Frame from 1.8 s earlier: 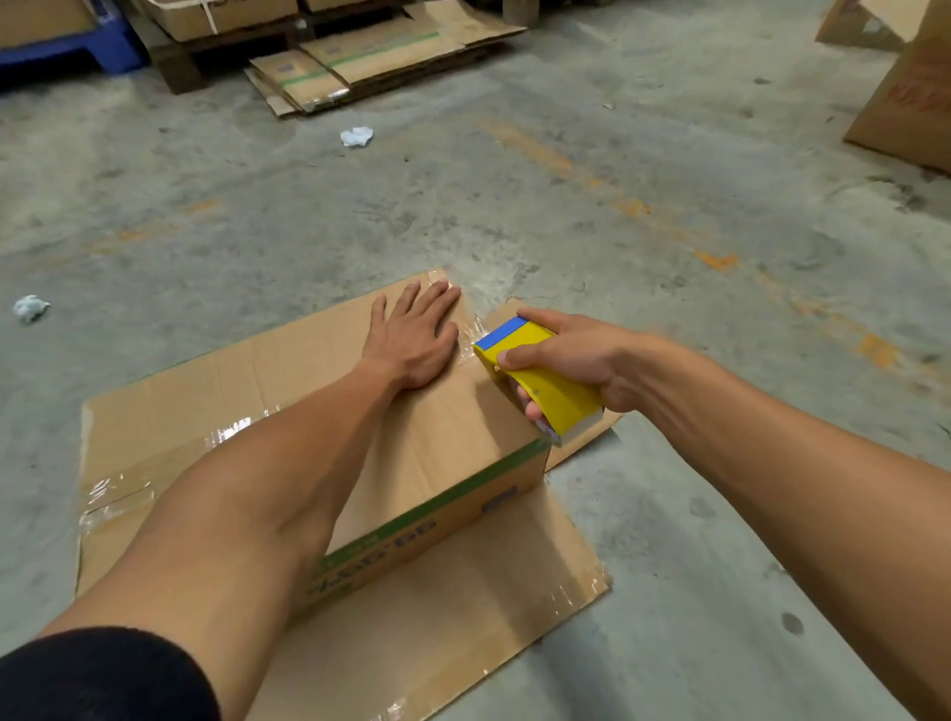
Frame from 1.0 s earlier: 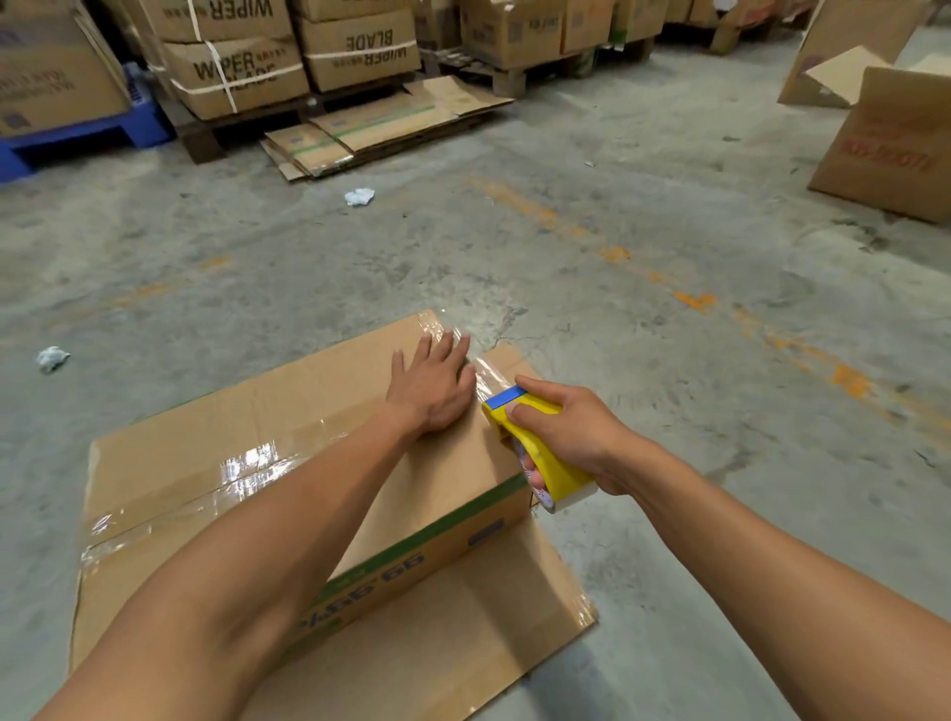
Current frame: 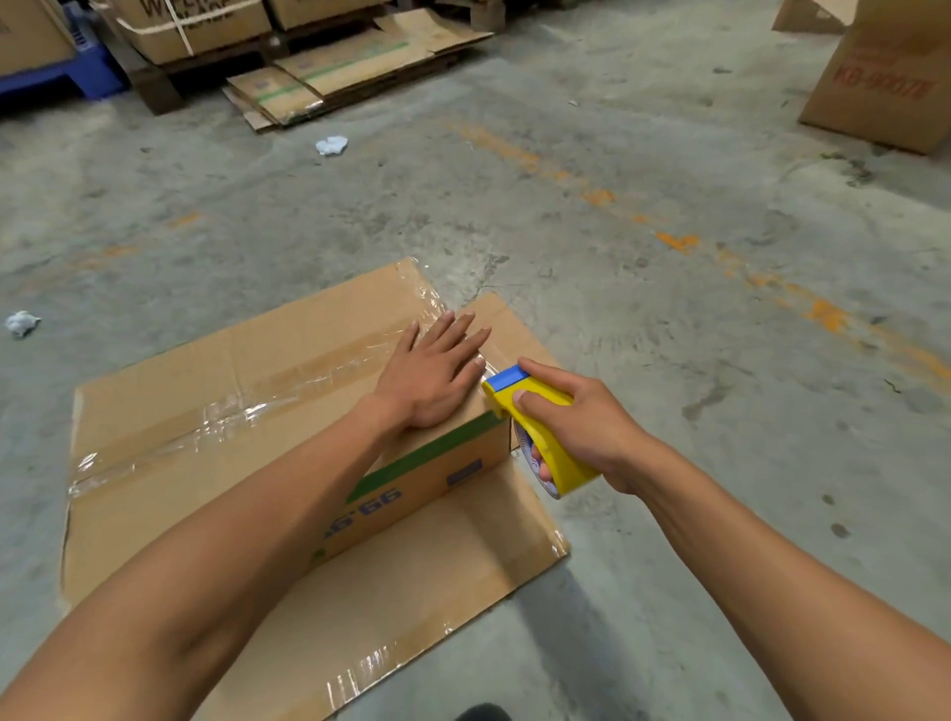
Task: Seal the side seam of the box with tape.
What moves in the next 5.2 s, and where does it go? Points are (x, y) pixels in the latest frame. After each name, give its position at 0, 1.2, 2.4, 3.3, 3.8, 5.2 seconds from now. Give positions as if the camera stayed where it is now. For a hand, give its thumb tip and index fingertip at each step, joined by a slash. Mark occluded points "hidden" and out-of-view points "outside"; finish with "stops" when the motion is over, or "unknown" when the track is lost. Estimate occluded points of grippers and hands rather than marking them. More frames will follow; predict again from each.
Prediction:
yellow and blue tape dispenser: (542, 430) (557, 481) (580, 408) (560, 397) (539, 377) (489, 361)
left hand: (479, 357)/(486, 322) (482, 358)/(486, 324) (522, 404)/(508, 395) (470, 338)/(459, 335) (451, 285)/(441, 282) (251, 403)/(236, 368)
right hand: (516, 394)/(515, 353) (522, 444)/(525, 411) (549, 370)/(564, 342) (535, 357)/(546, 327) (516, 332)/(525, 307) (461, 340)/(467, 297)

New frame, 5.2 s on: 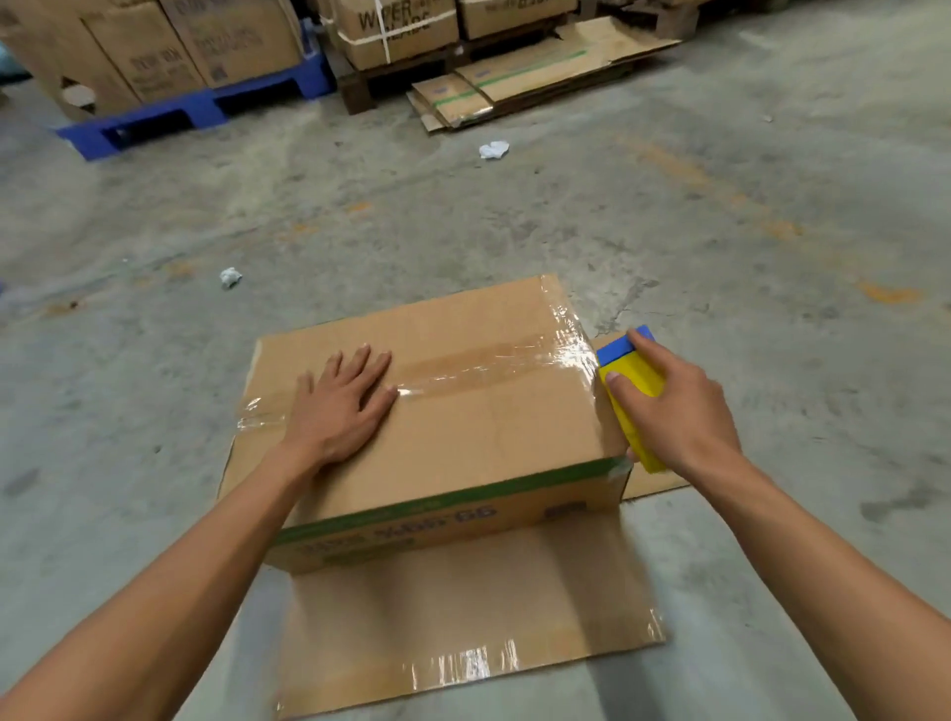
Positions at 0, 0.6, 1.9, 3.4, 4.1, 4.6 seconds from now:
cardboard box with green stripe: (438, 439) (553, 431) (773, 411) stops
yellow and blue tape dispenser: (636, 398) (549, 397) (670, 452) (610, 449) (608, 452) (681, 508)
left hand: (394, 387)/(386, 350) (467, 398)/(430, 366) (587, 392)/(592, 400) (519, 358)/(513, 359) (506, 424)/(563, 377) (539, 420)/(567, 376)
right hand: (611, 370)/(623, 325) (519, 370)/(523, 315) (650, 426)/(617, 358) (566, 417)/(563, 370) (559, 419)/(563, 372) (631, 474)/(622, 420)

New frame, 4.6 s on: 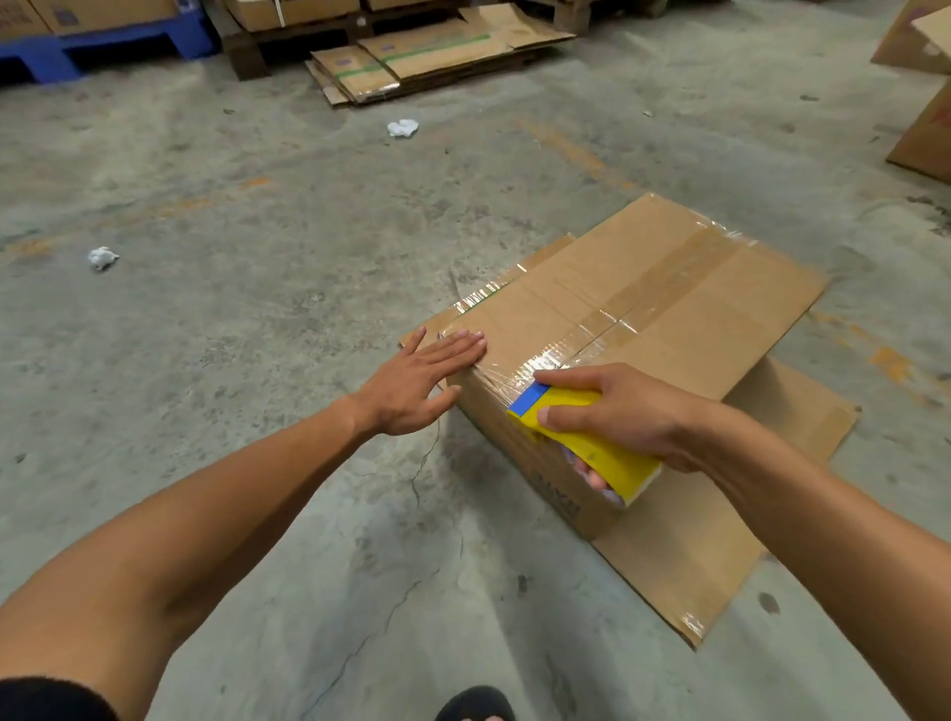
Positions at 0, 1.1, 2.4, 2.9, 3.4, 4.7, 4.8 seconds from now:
yellow and blue tape dispenser: (582, 443) (617, 503) (693, 474) (707, 495) (704, 492) (715, 395) (700, 382)
left hand: (458, 384)/(482, 341) (507, 391)/(525, 359) (529, 396)/(583, 361) (530, 394)/(584, 360) (533, 396)/(586, 361) (607, 401)/(564, 364) (609, 399)/(567, 361)
right hand: (540, 417)/(531, 373) (581, 485)/(569, 433) (670, 459)/(643, 403) (683, 476)/(654, 421) (675, 470)/(647, 427) (680, 366)/(668, 334) (665, 353)/(653, 321)

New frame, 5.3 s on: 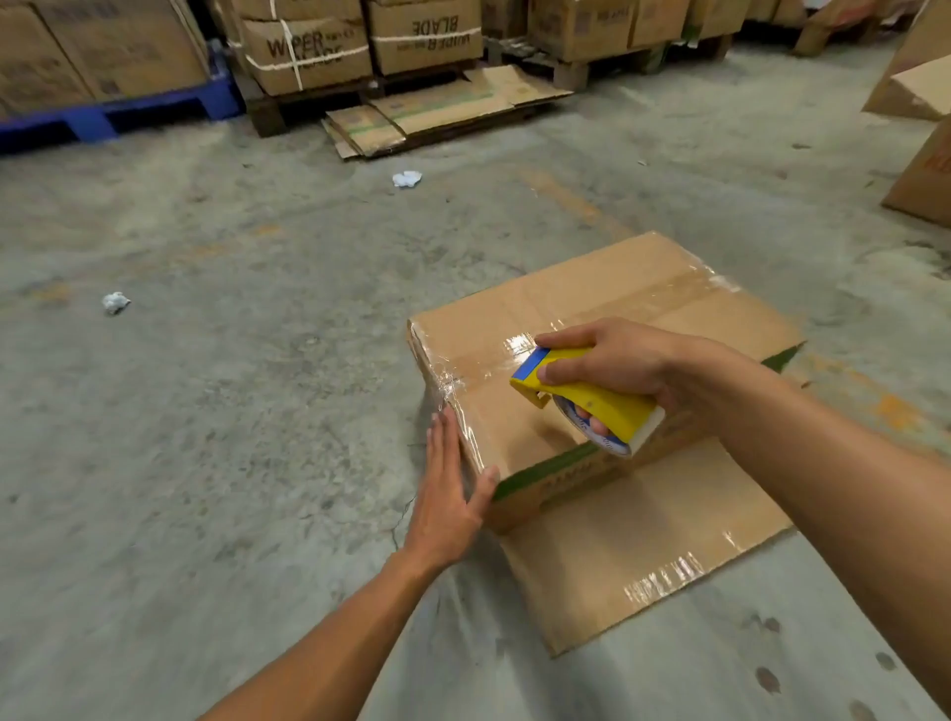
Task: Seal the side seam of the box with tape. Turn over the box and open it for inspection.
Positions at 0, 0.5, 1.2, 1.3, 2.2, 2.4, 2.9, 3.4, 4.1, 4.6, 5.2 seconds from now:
cardboard box with green stripe: (602, 394) (592, 401) (576, 400) (576, 400) (565, 410) (559, 411) (550, 412) (435, 207) (395, 370) (388, 395) (348, 364)
yellow and blue tape dispenser: (588, 398) (522, 374) (513, 599) (526, 630) (557, 629) stops
left hand: (494, 460)/(443, 408) (438, 368)/(408, 349) (429, 368)/(398, 342) (429, 368)/(400, 343) (428, 332)/(405, 323) (427, 331)/(408, 320) (418, 325)/(404, 313) (199, 137)/(122, 84) (81, 440)/(109, 435) (127, 427)/(100, 439) (155, 477)/(36, 445)
right hand: (542, 374)/(532, 338) (477, 352)/(473, 316) (513, 624)/(448, 568) (534, 668)/(474, 606) (635, 323)/(642, 297) (635, 324)/(659, 298) (645, 308)/(678, 305) (574, 130)/(639, 79) (551, 281)/(558, 284) (514, 285)/(525, 241) (519, 334)/(545, 260)

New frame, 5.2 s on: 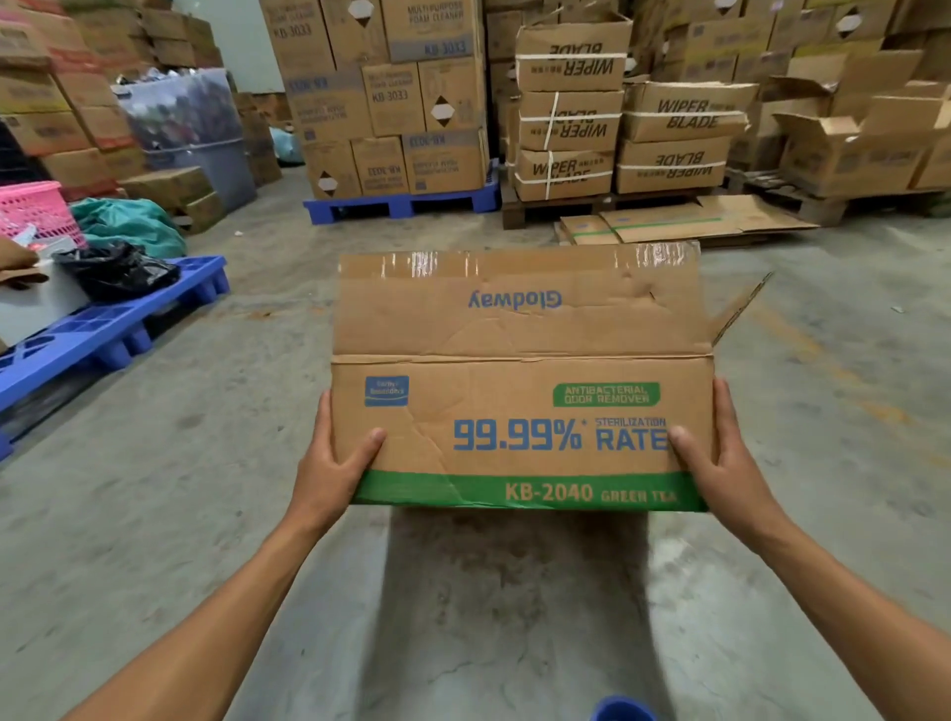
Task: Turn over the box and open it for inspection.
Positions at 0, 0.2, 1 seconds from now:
cardboard box with green stripe: (523, 398) (509, 424) (513, 448)
left hand: (380, 432)/(333, 388) (371, 470)/(310, 424) (395, 568)/(373, 552)
right hand: (671, 425)/(714, 368) (650, 461)/(703, 404) (592, 553)/(606, 546)

